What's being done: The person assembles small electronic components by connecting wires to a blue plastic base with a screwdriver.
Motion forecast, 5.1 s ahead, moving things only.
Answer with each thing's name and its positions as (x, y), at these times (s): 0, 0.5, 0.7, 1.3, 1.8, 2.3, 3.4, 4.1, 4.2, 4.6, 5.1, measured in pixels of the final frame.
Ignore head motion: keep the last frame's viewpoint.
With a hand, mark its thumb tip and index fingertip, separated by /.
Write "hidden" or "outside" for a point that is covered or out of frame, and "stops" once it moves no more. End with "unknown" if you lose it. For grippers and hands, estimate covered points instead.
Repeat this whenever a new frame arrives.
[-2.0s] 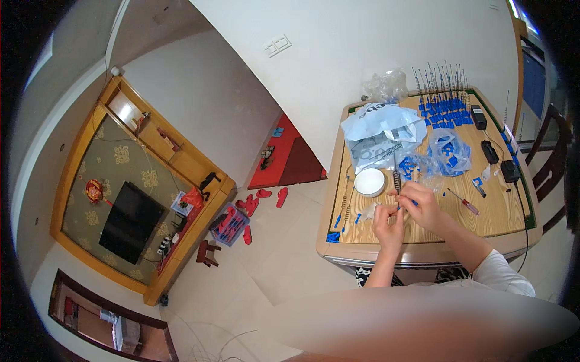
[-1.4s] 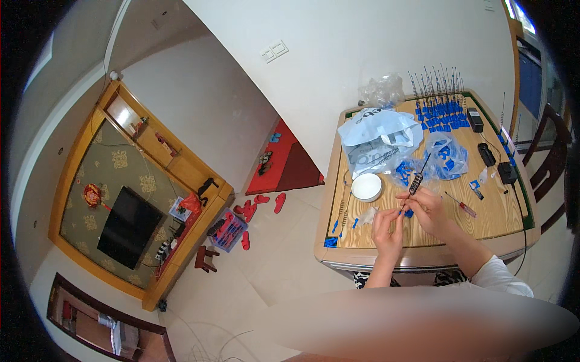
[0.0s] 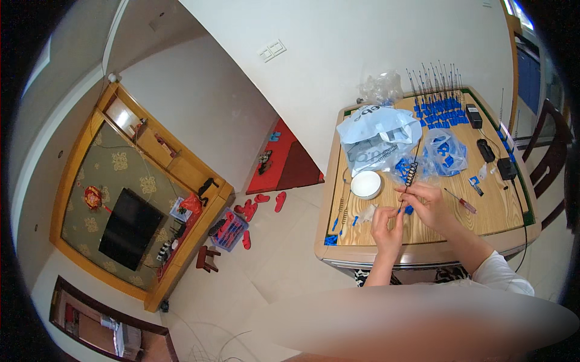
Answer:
black coiled wire antenna: (411, 174) (411, 173) (413, 170) (414, 178) (410, 174) (442, 160) (445, 191) (435, 198) (435, 199) (433, 208) (435, 222)
left hand: (400, 211)/(395, 214) (403, 211)/(398, 213) (403, 210)/(398, 213) (402, 210)/(398, 210) (404, 212)/(401, 213) (400, 214)/(398, 213) (412, 193)/(411, 189) (403, 197)/(402, 191) (402, 198)/(403, 192) (403, 209)/(405, 204) (410, 228)/(413, 224)
right hand: (406, 197)/(401, 191) (409, 195)/(401, 190) (408, 193)/(402, 188) (410, 196)/(406, 194) (408, 195)/(405, 192) (441, 183)/(436, 180) (456, 205)/(451, 201) (446, 211)/(441, 209) (445, 213)/(440, 210) (443, 221)/(438, 221) (445, 227)/(442, 228)

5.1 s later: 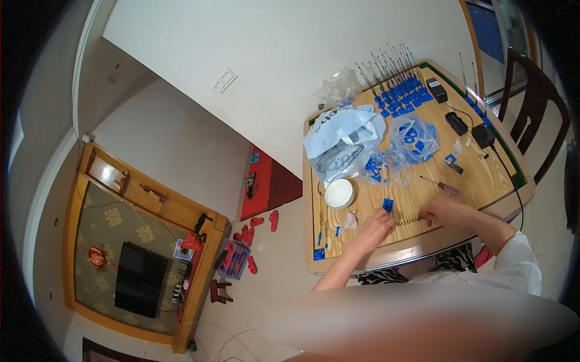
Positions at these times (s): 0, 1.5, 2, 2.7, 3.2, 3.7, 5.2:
blue plastic base: (388, 205) (382, 220) (365, 237) (357, 240) (367, 227) (361, 225) (350, 236)
small white glue bottle: (457, 148) (449, 147) (371, 200) (354, 213) (365, 198) (360, 199) (350, 210)
left hand: (390, 228)/(391, 223) (381, 219)/(379, 210) (364, 237)/(360, 226) (356, 240)/(352, 230) (364, 227)/(361, 217) (359, 225)/(355, 216) (347, 235)/(342, 225)
right hand: (427, 218)/(424, 220) (450, 151)/(451, 140) (379, 203)/(371, 190) (363, 214)/(355, 206) (375, 199)/(365, 190) (372, 197)/(359, 192) (362, 207)/(346, 206)

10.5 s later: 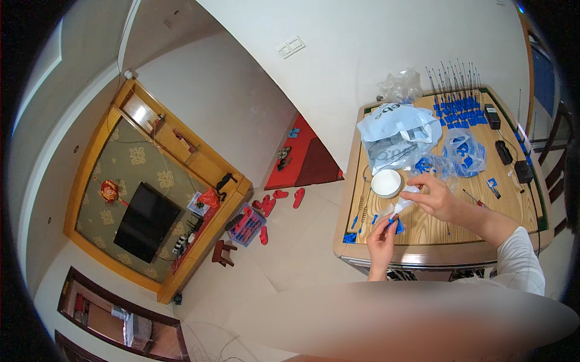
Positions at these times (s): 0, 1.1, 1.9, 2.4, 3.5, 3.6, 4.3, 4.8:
black coiled wire antenna: (448, 228) (448, 228) (448, 228) (448, 228) (443, 195) (440, 190) (452, 176) (436, 184)
blue plastic base: (397, 226) (398, 227) (395, 227) (405, 227) (405, 228) (403, 227) (407, 225) (409, 226)
small white glue bottle: (405, 199) (406, 201) (466, 156) (506, 171) stops
left hand: (395, 224)/(395, 216) (396, 224)/(395, 216) (395, 226)/(395, 217) (404, 224)/(405, 217) stops
right hand: (418, 198)/(406, 195) (418, 198)/(405, 194) (461, 168)/(463, 155) (498, 180)/(504, 172) (440, 197)/(438, 190) (441, 197)/(438, 188) (443, 179)/(442, 178) (418, 204)/(420, 193)

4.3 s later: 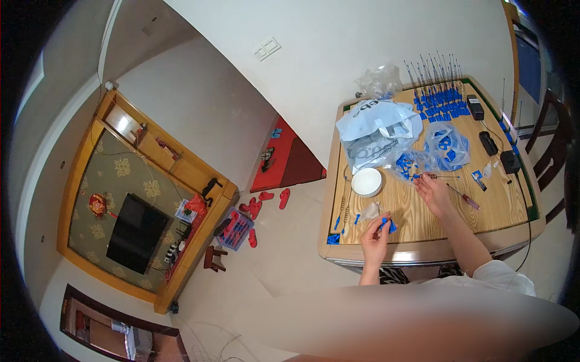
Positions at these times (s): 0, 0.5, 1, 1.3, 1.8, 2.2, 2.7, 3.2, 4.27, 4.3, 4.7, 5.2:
black coiled wire antenna: (430, 176) (406, 194) (398, 203) (397, 203) (385, 204) (387, 206) (381, 201) stops
right hand: (424, 176)/(423, 174) (397, 205)/(398, 194) (392, 215)/(392, 202) (392, 215)/(392, 203) (385, 217)/(384, 205) (387, 220)/(385, 208) (387, 214)/(386, 205) stops

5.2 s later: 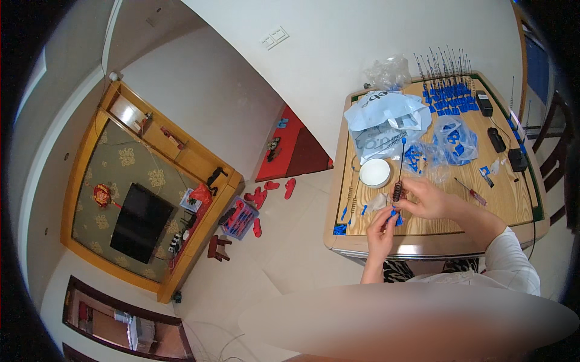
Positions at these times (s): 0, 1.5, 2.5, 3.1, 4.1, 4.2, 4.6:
black coiled wire antenna: (397, 191) (386, 178) (385, 167) (386, 166) (389, 163) (390, 162) (384, 158)
blue plastic base: (397, 218) (392, 214) (390, 208) (391, 206) (392, 205) stops
left hand: (397, 217)/(397, 208) (393, 211)/(395, 204) (389, 203)/(392, 197) (390, 201)/(392, 195) (391, 199)/(392, 193) stops
right hand: (399, 206)/(397, 193) (391, 195)/(384, 184) (388, 185)/(384, 178) (389, 183)/(385, 175) stops

